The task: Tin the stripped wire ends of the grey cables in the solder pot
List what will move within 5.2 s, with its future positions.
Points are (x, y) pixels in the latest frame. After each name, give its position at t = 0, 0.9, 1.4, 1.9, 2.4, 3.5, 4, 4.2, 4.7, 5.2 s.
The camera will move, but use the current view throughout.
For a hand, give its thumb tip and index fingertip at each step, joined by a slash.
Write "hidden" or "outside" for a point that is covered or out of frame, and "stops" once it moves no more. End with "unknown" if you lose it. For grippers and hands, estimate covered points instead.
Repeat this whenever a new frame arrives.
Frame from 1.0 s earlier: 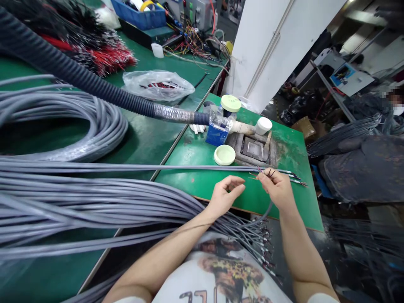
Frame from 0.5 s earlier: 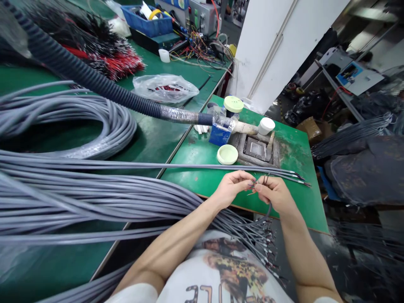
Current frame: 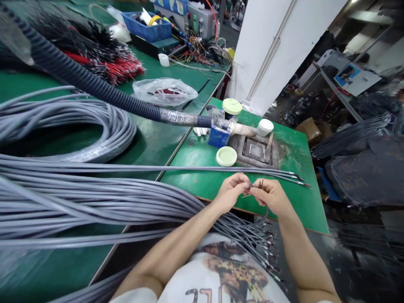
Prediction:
grey cable with stripped ends: (266, 212) (270, 209) (265, 203) (268, 204) (209, 170) stops
grey cable with stripped ends: hidden hidden hidden hidden hidden (265, 201) (261, 199) (261, 198) (257, 196) (256, 196)
left hand: (250, 184)/(247, 185) (249, 188)/(250, 187) (248, 191)/(251, 191) (248, 191)/(251, 191) (255, 174)/(255, 172) (257, 192)/(255, 191) (255, 187)/(253, 185) (253, 184)/(251, 185) (252, 185)/(254, 185) (249, 183)/(249, 182)
right hand: (250, 189)/(252, 194) (262, 162)/(263, 167) (259, 151)/(262, 155) (267, 151)/(271, 157) (323, 247)/(323, 249) (261, 203)/(254, 197) (257, 202)/(249, 199) (257, 201)/(248, 198) (253, 196)/(246, 193) (252, 198)/(248, 190)

